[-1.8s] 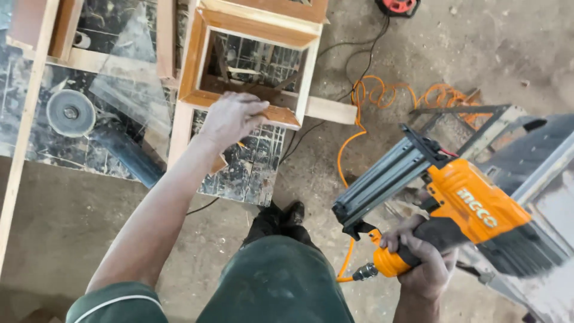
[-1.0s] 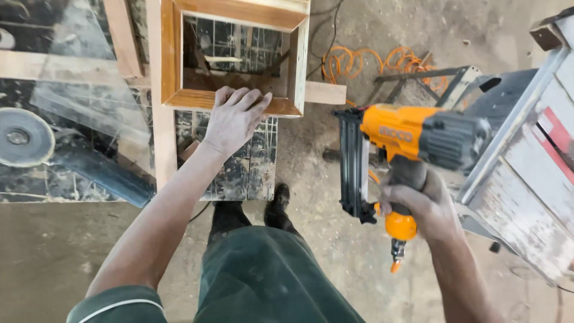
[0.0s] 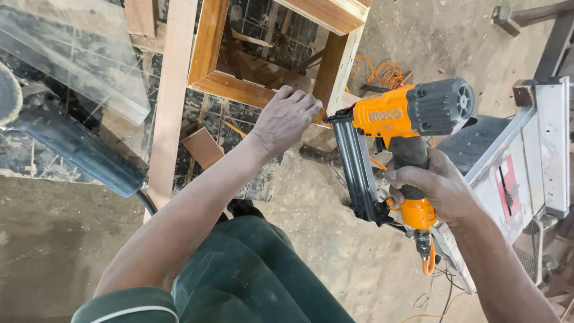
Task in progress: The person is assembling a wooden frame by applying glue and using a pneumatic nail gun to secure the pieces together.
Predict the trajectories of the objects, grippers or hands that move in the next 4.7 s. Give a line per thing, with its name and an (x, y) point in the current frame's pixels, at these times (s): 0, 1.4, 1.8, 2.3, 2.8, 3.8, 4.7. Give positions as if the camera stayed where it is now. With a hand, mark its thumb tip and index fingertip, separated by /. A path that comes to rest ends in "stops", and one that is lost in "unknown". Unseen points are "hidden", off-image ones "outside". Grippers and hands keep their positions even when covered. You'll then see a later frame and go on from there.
orange and grey pneumatic nail gun: (401, 139) (426, 157) (441, 192) (456, 217) (462, 222) (437, 220) (427, 212)
left hand: (306, 115)/(317, 99) (309, 131)/(318, 98) (266, 130)/(277, 94) (263, 213)/(250, 241) (257, 215)/(249, 201) (364, 250)/(373, 236) (376, 200)/(355, 157)
right hand: (397, 176)/(392, 166) (415, 200)/(411, 195) (426, 227)/(420, 217) (452, 250)/(431, 201) (455, 257)/(442, 209) (429, 237)/(418, 200) (423, 237)/(413, 203)

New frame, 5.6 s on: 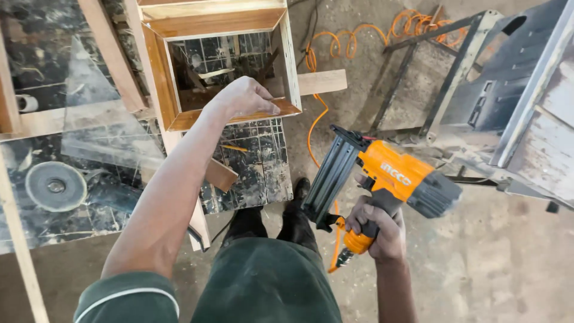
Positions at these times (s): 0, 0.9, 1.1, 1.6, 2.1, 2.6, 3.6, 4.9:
orange and grey pneumatic nail gun: (378, 188) (348, 111) (346, 108) (343, 108) (346, 109) (346, 111) (369, 264) (360, 261)
left hand: (275, 115)/(271, 105) (285, 121)/(283, 106) (285, 121)/(282, 105) (284, 122)/(279, 106) (285, 123)/(280, 109) (284, 125)/(279, 108) (289, 115)/(288, 79) (294, 124)/(263, 82)
right hand: (370, 210)/(361, 180) (342, 139)/(352, 139) (341, 136)/(352, 136) (339, 136)/(347, 135) (345, 138)/(350, 135) (342, 139)/(345, 136) (361, 268)/(363, 271) (353, 265)/(352, 265)

